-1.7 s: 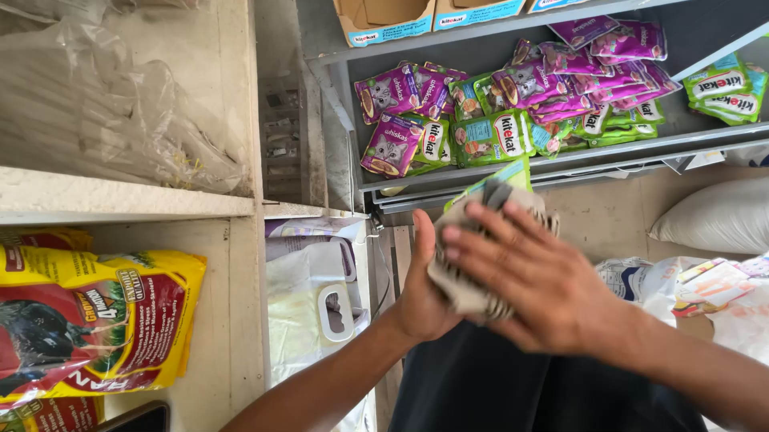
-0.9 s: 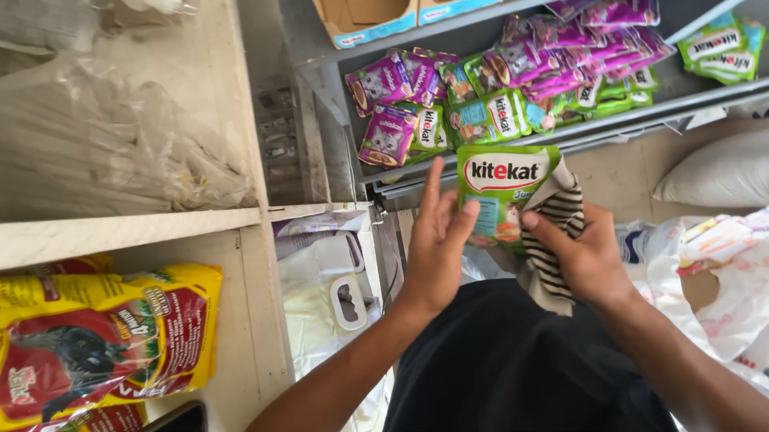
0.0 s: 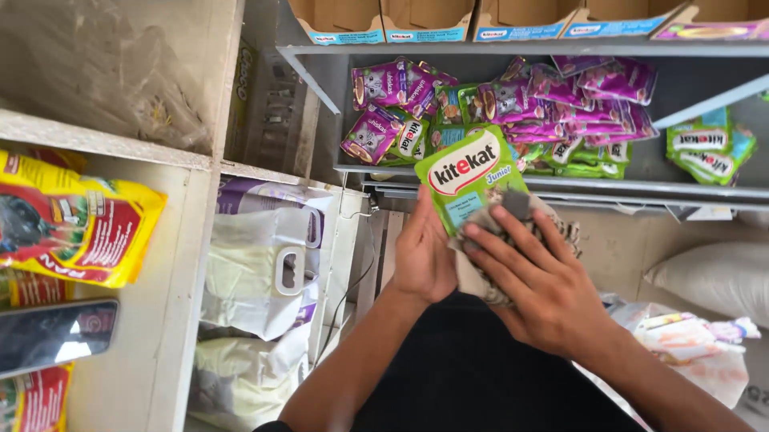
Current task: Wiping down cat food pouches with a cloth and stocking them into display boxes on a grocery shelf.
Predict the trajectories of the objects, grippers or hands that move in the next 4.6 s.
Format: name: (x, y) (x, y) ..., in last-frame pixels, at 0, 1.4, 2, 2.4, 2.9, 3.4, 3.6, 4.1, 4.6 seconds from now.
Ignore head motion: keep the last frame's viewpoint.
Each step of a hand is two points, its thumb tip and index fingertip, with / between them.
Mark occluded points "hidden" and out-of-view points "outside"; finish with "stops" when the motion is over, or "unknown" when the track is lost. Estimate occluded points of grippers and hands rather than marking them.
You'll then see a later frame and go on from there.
striped cloth: (505, 246) (483, 134) (490, 46) (476, 37) (478, 45) (471, 55) (476, 57) (473, 56) (468, 55)
green Kitekat pouch: (475, 190) (393, 19) outside outside outside outside outside outside outside
left hand: (425, 191)/(470, 168) (367, 20)/outside outside outside outside outside outside outside outside
right hand: (489, 298)/(469, 244) (459, 119)/(471, 111) (475, 45)/outside (457, 62)/outside (458, 64)/(476, 11) (461, 77)/(473, 18) (462, 76)/(478, 19) (464, 83)/(472, 25) (455, 77)/(466, 26)

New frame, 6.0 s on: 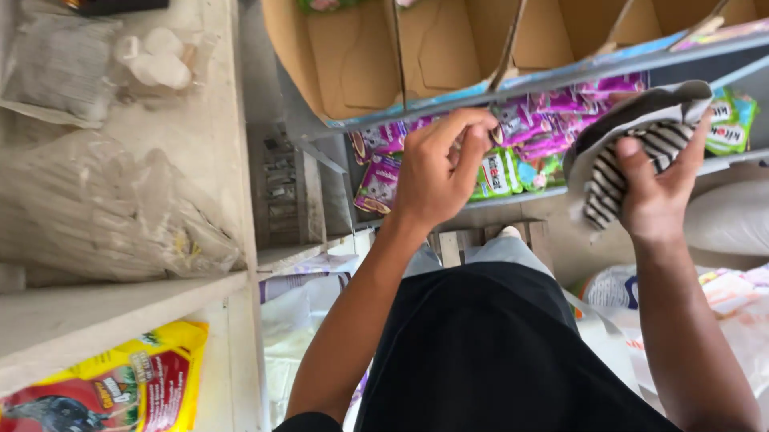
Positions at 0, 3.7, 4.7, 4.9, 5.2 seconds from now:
striped cloth: (627, 150) (494, 301) (508, 306) (509, 298) (503, 290)
green Kitekat pouch: (490, 175) (463, 334) (458, 317) stops
left hand: (479, 130)/(491, 122) (439, 277)/(487, 276) (430, 347)/(429, 290) outside outside
right hand: (622, 149)/(654, 109) outside/(654, 386) (491, 302)/(513, 262) (498, 296)/(507, 259) (493, 291)/(498, 250)

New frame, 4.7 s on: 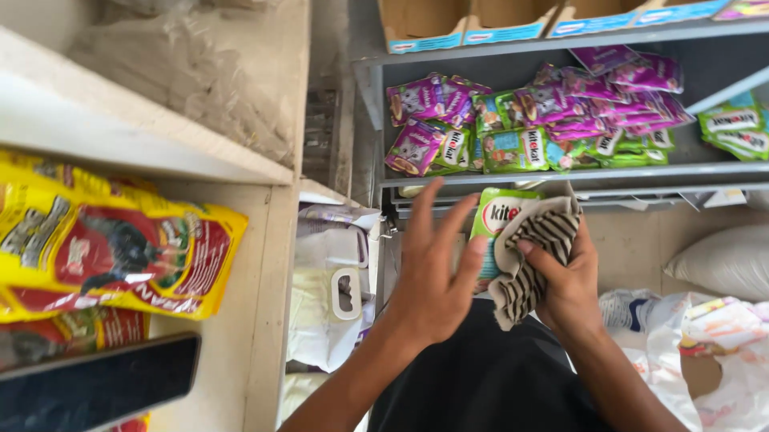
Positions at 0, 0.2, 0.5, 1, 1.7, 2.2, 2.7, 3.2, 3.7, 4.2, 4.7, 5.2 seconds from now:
striped cloth: (537, 254) (537, 249) (532, 241) (565, 249) (572, 248) (567, 249) (563, 247) (549, 247) (485, 215) (526, 183) (519, 172) (519, 165)
green Kitekat pouch: (500, 230) (496, 240) (490, 237) (525, 238) (534, 239) (527, 240) (522, 237) (507, 223) (517, 186) (514, 170) (535, 150) (499, 151)
left hand: (477, 238)/(478, 197) (264, 295)/(235, 290) (99, 342)/(8, 418) unknown
right hand: (520, 248)/(548, 213) (527, 246)/(540, 212) (523, 240)/(533, 204) (558, 243)/(563, 215) (568, 242)/(576, 219) (563, 241)/(573, 220) (549, 239)/(561, 219) (552, 236)/(571, 208) (464, 251)/(485, 188) (504, 201)/(540, 151) (488, 204)/(505, 149) (497, 190)/(528, 131)

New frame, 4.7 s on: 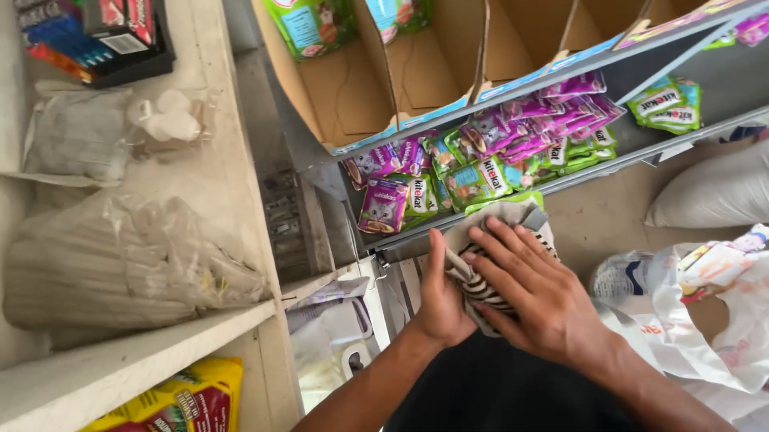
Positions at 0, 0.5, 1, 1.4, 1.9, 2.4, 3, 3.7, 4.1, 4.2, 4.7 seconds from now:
striped cloth: (495, 264) (493, 256) (486, 281) (495, 264) (487, 282) (492, 263) (503, 266) (491, 260) (483, 279) (500, 260) (489, 308)
green Kitekat pouch: (502, 228) (468, 236) (486, 230) (475, 240) (491, 237) (473, 240) (476, 239) (480, 250) (479, 229) (473, 238) (490, 240)
left hand: (432, 235)/(492, 225) (407, 243)/(484, 224) (421, 250)/(486, 229) (423, 253)/(497, 235) (420, 256)/(489, 238) (417, 257)/(492, 236) (412, 253)/(488, 230) (427, 257)/(489, 235) (410, 252)/(478, 234) (411, 253)/(483, 228) (421, 255)/(490, 245)
right hand: (476, 300)/(474, 247) (479, 283)/(490, 224) (486, 305)/(478, 243) (493, 297)/(489, 231) (485, 332)/(459, 274) (489, 293)/(484, 231) (502, 306)/(490, 246) (486, 303)/(478, 239) (487, 309)/(471, 247) (499, 300)/(489, 236) (500, 347)/(480, 281)

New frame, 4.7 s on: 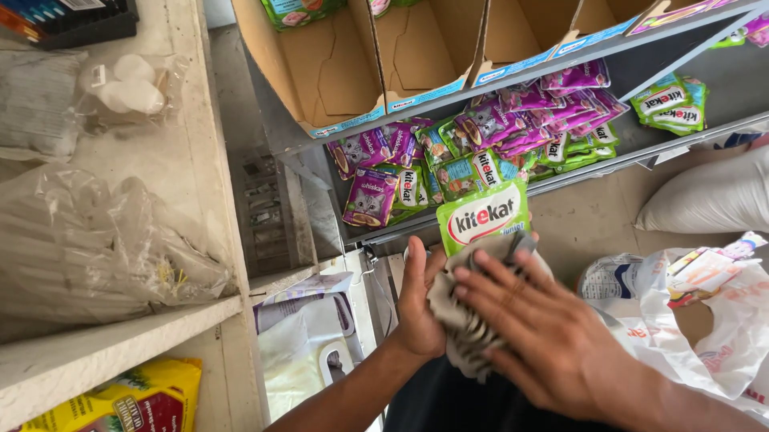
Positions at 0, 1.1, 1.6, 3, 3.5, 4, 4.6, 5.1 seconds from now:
striped cloth: (481, 302) (491, 272) (493, 256) (487, 267) (484, 297) (489, 269) (498, 274) (489, 265)
green Kitekat pouch: (484, 230) (486, 232) (472, 229) (484, 219) (476, 217) (472, 223) (470, 228) (448, 218)
left hand: (410, 244)/(484, 235) (421, 251)/(490, 229) (411, 242)/(486, 220) (404, 236)/(490, 220) (400, 236)/(479, 225) (407, 236)/(483, 220) (407, 233)/(480, 218) (395, 223)/(459, 197)
right hand: (490, 344)/(473, 273) (486, 310)/(484, 243) (493, 294)/(490, 228) (496, 305)/(475, 247) (489, 336)/(472, 271) (488, 321)/(476, 257) (490, 330)/(478, 269) (489, 306)/(472, 249)

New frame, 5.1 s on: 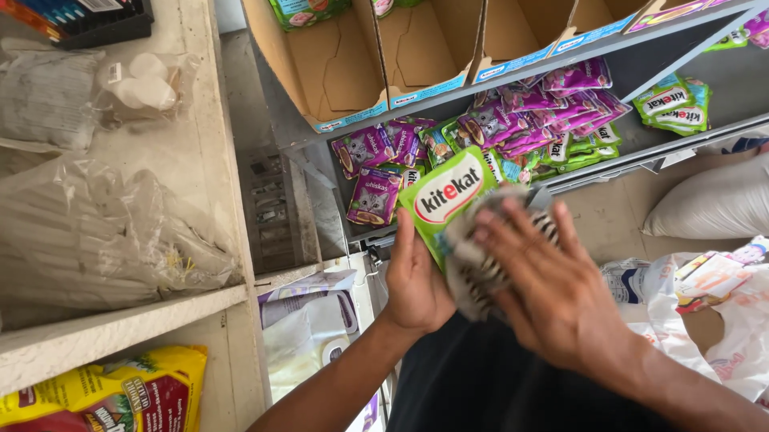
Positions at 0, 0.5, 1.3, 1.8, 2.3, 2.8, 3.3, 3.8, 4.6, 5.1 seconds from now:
striped cloth: (495, 252) (480, 267) (495, 239) (471, 269) (475, 255) (486, 237) (488, 233) (490, 233) (640, 197) (478, 247)
green Kitekat pouch: (454, 206) (448, 196) (427, 199) (437, 196) (468, 203) (467, 198) (479, 209) (477, 191) (479, 219) (485, 197)
left hand: (401, 211)/(465, 186) (396, 204)/(454, 176) (377, 196)/(435, 150) (384, 203)/(428, 175) (386, 210)/(484, 196) (388, 210)/(483, 192) (401, 209)/(495, 197) (410, 208)/(467, 162) (391, 217)/(489, 189) (397, 224)/(485, 208)
right hand: (494, 294)/(477, 236) (478, 320)/(455, 264) (497, 297)/(477, 242) (488, 311)/(466, 258) (492, 295)/(466, 246) (482, 278)/(465, 221) (482, 264)/(477, 206) (469, 264)/(476, 206) (618, 244)/(610, 193) (480, 289)/(464, 229)

